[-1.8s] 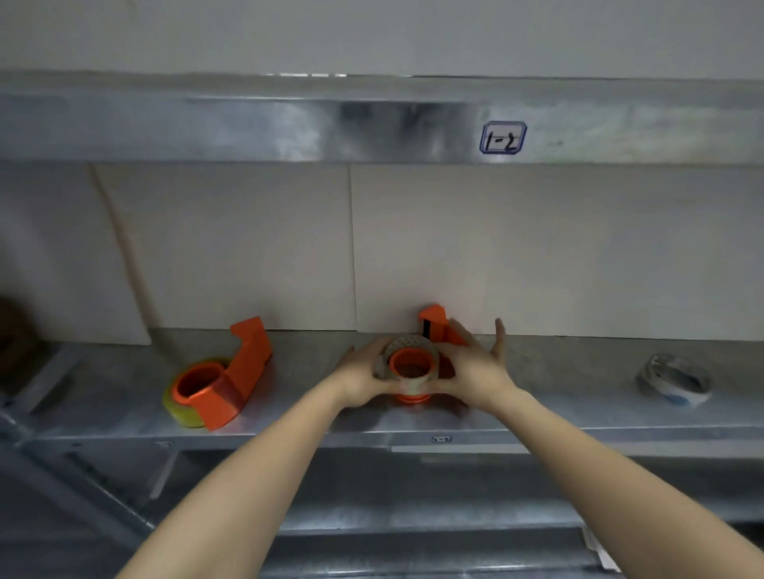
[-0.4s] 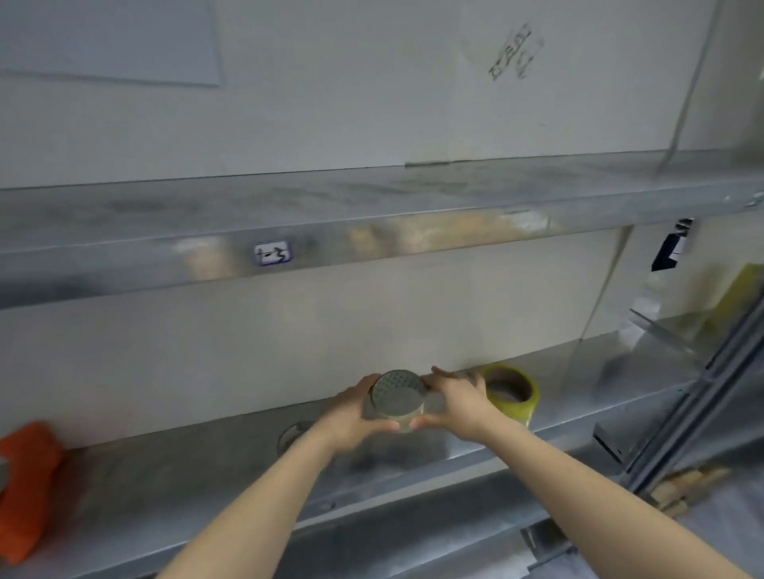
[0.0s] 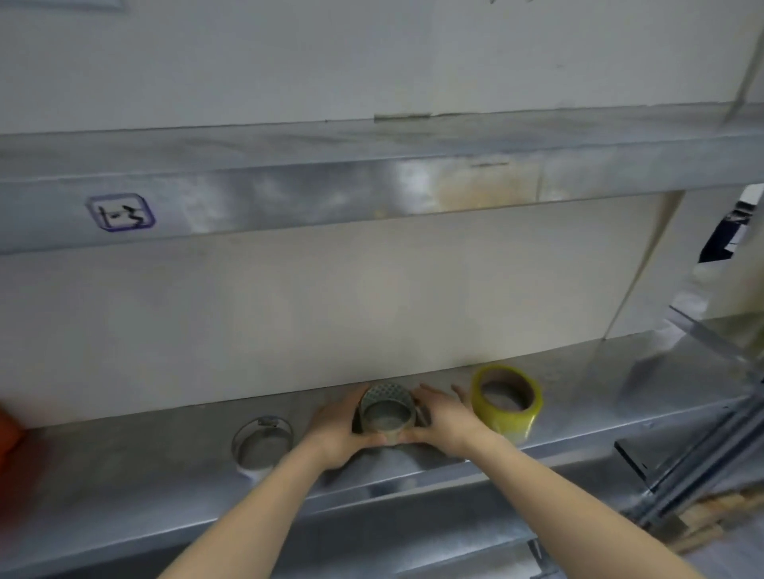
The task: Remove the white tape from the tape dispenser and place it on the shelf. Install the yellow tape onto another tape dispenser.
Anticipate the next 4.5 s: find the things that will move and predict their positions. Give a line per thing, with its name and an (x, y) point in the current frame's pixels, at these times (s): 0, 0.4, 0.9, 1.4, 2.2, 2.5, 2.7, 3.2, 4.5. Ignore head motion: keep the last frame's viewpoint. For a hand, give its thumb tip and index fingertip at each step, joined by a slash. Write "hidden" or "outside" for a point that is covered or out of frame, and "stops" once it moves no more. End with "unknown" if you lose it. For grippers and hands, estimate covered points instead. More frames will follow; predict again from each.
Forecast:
yellow tape roll: (506, 400) (506, 400) (494, 408) (487, 396) (101, 422) outside outside outside outside
left hand: (400, 441)/(384, 389) (434, 434)/(395, 353) (516, 435)/(501, 369) (503, 409)/(479, 374) outside outside outside outside outside
right hand: (390, 435)/(402, 391) (443, 392)/(446, 348) (520, 414)/(506, 387) (512, 405)/(494, 395) (12, 465)/outside outside outside outside outside

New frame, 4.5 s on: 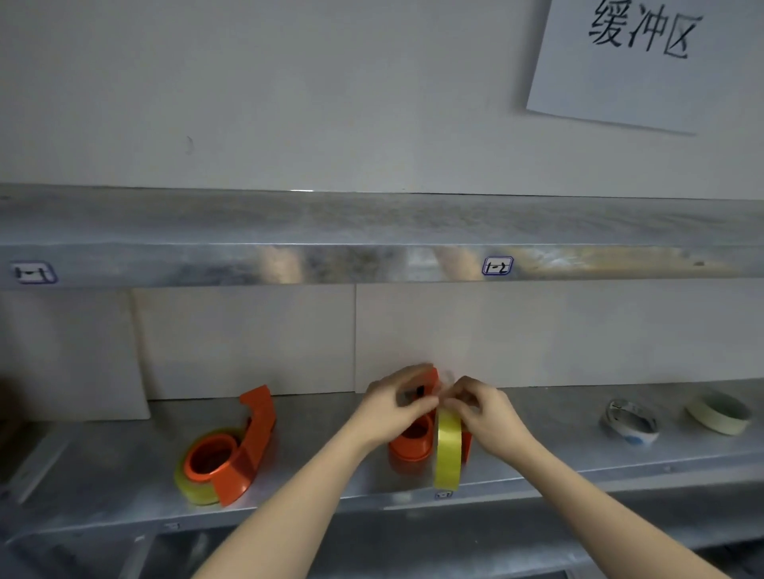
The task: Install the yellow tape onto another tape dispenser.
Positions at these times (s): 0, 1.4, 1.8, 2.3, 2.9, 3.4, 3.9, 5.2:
yellow tape roll: (448, 446) (430, 421) (417, 422) (415, 423) (438, 434) (457, 437) (460, 446) (482, 479)
orange tape dispenser: (421, 430) (426, 435) (412, 441) (416, 431) (442, 428) (467, 427) (470, 436) (483, 435)
left hand: (438, 400)/(436, 366) (403, 411)/(400, 389) (429, 409)/(402, 375) (423, 436)/(399, 378) (454, 460)/(427, 380) (472, 472)/(452, 380) (478, 482)/(457, 391) (498, 526)/(465, 384)
right hand: (444, 399)/(444, 402) (430, 369)/(430, 376) (420, 367)/(420, 373) (417, 379)/(419, 373) (452, 394)/(456, 383) (473, 388)/(480, 389) (478, 394)/(488, 394) (484, 395)/(491, 395)

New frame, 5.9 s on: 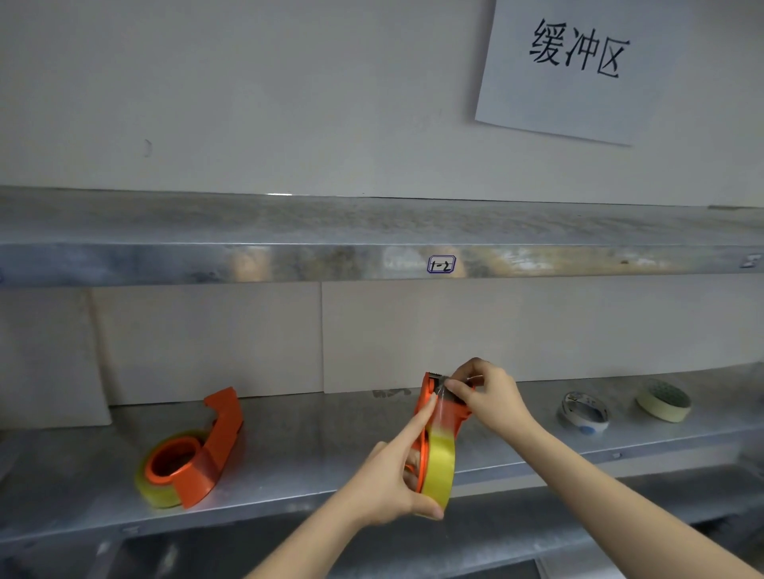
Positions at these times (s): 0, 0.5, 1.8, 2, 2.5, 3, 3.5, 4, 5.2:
yellow tape roll: (438, 468) (439, 475) (429, 484) (430, 481) (420, 477) (407, 475) (399, 470) (397, 471) (371, 450)
orange tape dispenser: (439, 426) (441, 431) (427, 435) (427, 433) (425, 428) (421, 431) (416, 426) (414, 426) (407, 425)
left hand: (451, 512)/(435, 390) (449, 519)/(441, 403) (449, 524)/(426, 403) (447, 516)/(426, 400) (433, 517)/(407, 384) (418, 513)/(406, 391) (407, 505)/(397, 391) (404, 503)/(391, 390) (360, 457)/(359, 412)
right hand: (447, 381)/(452, 383) (447, 382)/(453, 383) (433, 377)/(438, 381) (433, 371)/(438, 375) (426, 367)/(434, 369) (419, 359)/(429, 362) (411, 361)/(422, 360) (412, 359)/(414, 377) (419, 438)/(406, 379)

